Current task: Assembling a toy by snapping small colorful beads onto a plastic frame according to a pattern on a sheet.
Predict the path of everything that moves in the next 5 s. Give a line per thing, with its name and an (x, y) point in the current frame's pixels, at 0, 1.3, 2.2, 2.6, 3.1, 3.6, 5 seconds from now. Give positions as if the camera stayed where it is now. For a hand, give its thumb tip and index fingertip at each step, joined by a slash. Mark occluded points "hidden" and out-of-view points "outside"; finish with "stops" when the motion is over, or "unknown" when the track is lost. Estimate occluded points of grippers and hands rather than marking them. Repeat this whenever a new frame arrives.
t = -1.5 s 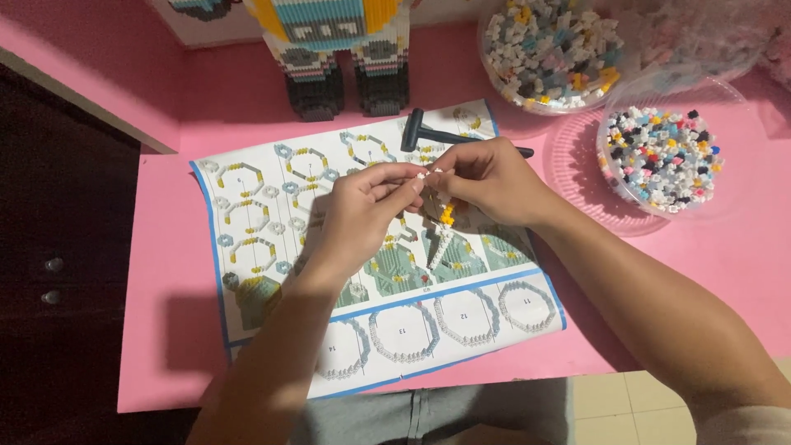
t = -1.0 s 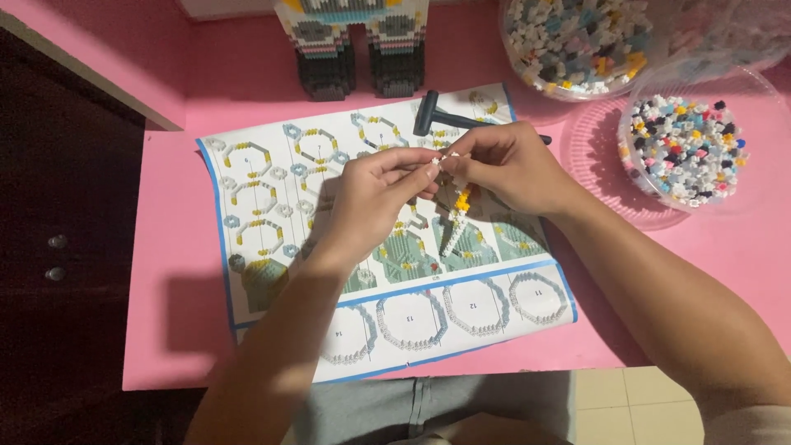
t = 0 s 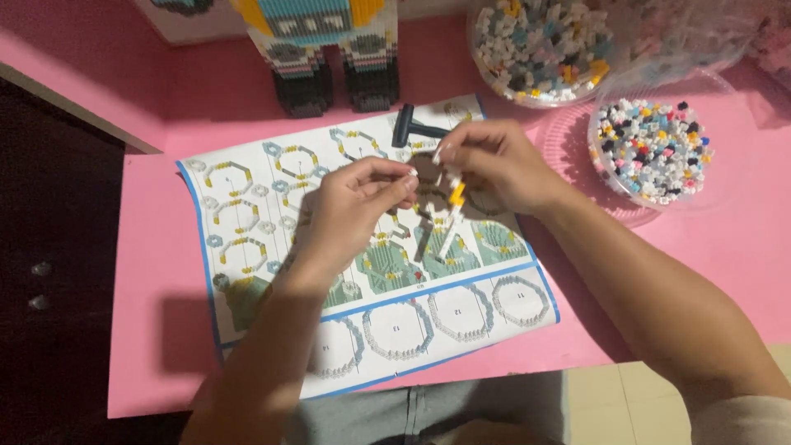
white and yellow bead strip: (456, 198) (474, 157) (464, 166) (443, 202) (454, 176) (457, 174) (453, 179)
small white bead: (413, 172) (408, 165) (394, 162) (399, 160) (402, 161) stops
left hand: (410, 187)/(411, 176) (404, 174)/(401, 172) (394, 165)/(395, 166) (395, 167)/(392, 160) (401, 170)/(401, 166) stops
right hand: (446, 156)/(435, 159) (471, 110)/(477, 128) (462, 121)/(461, 134) (437, 156)/(430, 160) (453, 131)/(450, 138) (454, 128)/(462, 143) (451, 135)/(449, 138)

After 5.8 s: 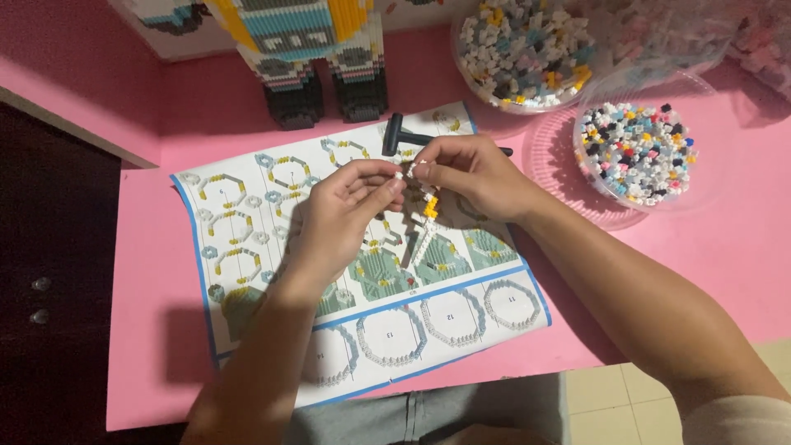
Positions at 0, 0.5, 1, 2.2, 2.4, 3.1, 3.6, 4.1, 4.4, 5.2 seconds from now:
right hand: (414, 172)/(407, 175) (415, 175)/(404, 180) (417, 183)/(407, 185) (411, 189)/(401, 191) (413, 188)/(405, 191) (415, 188)/(406, 191) (416, 188)/(408, 191) (415, 189)/(409, 192) (415, 191)/(408, 194) (410, 195)/(409, 199)

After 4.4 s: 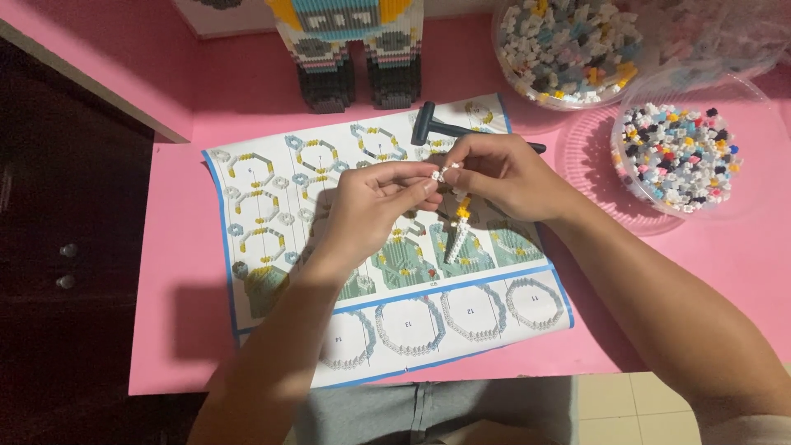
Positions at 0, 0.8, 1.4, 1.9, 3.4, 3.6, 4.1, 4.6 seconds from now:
white and yellow bead strip: (463, 211) (462, 214) (462, 214) (436, 234) (437, 205) (436, 205) (432, 203) (431, 201)
small black toy hammer: (462, 132) (462, 132) (462, 132) (462, 132) (529, 192) (534, 192) (531, 195) (532, 180)
left hand: (432, 187)/(434, 171) (431, 189)/(435, 175) (431, 189)/(434, 177) (424, 190)/(425, 187) (444, 234)/(453, 196) (444, 234)/(452, 199) (437, 230)/(450, 200) (414, 222)/(444, 203)
right hand: (446, 182)/(438, 185) (440, 186)/(439, 190) (440, 185)/(439, 190) (465, 149)/(470, 160) (558, 213)/(550, 211) (554, 218)/(546, 217) (565, 217)/(558, 220) (564, 200)/(546, 203)

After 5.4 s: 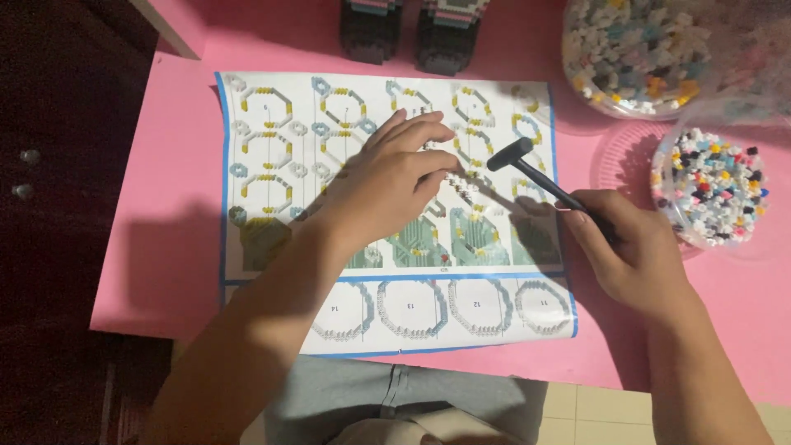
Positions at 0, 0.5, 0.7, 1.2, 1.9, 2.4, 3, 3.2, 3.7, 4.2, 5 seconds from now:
white and yellow bead strip: (452, 180) (453, 181) (455, 181) (455, 176) (441, 163) (451, 174) (439, 195) (444, 205) (452, 226) (498, 182) (524, 160)
small black toy hammer: (548, 184) (529, 193) (528, 193) (523, 204) (505, 192) (533, 147) (502, 108) stops
left hand: (441, 169)/(454, 177) (437, 168)/(455, 171) (439, 168)/(455, 171) (443, 170)/(455, 174) (426, 170)/(462, 136) (443, 182)/(456, 166) (455, 199)/(446, 195) (462, 216)/(444, 208) (461, 195)/(474, 186) (474, 167)/(477, 146) (471, 156)/(483, 120)
right hand: (572, 219)/(568, 205) (567, 223)/(564, 208) (559, 226)/(556, 210) (560, 232)/(555, 220) (542, 220)/(538, 205) (566, 184)/(560, 160) (543, 135)/(545, 126) (552, 136)/(546, 111) (703, 138)/(688, 130) (621, 158)/(603, 140) (527, 187)/(528, 166)

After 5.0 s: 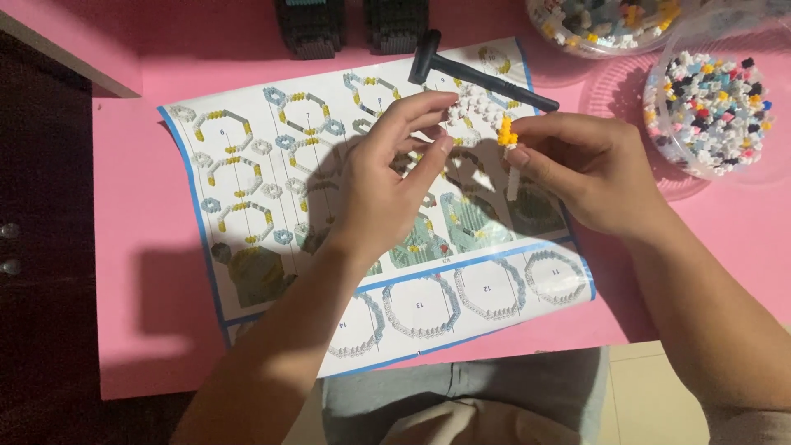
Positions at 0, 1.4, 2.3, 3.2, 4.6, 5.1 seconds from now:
white and yellow bead strip: (504, 131) (517, 171) (486, 188) (486, 183) (521, 173) (511, 149)
left hand: (446, 141)/(451, 99) (472, 165)/(470, 144) (449, 174)/(448, 160) (419, 118)/(419, 110) (469, 168)/(476, 154) (455, 148)/(462, 133)
right hand: (514, 157)/(510, 135) (528, 151)/(503, 136) (587, 26)/(607, 12) (472, 105)/(456, 68) (508, 124)/(494, 126) (518, 130)/(498, 139)

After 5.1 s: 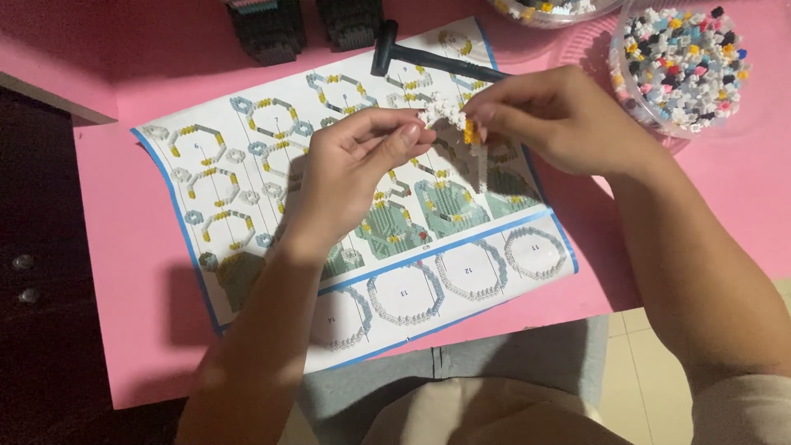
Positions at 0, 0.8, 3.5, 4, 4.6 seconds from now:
left hand: (413, 136)/(422, 120) (400, 121)/(408, 112) (395, 117)/(404, 110) stops

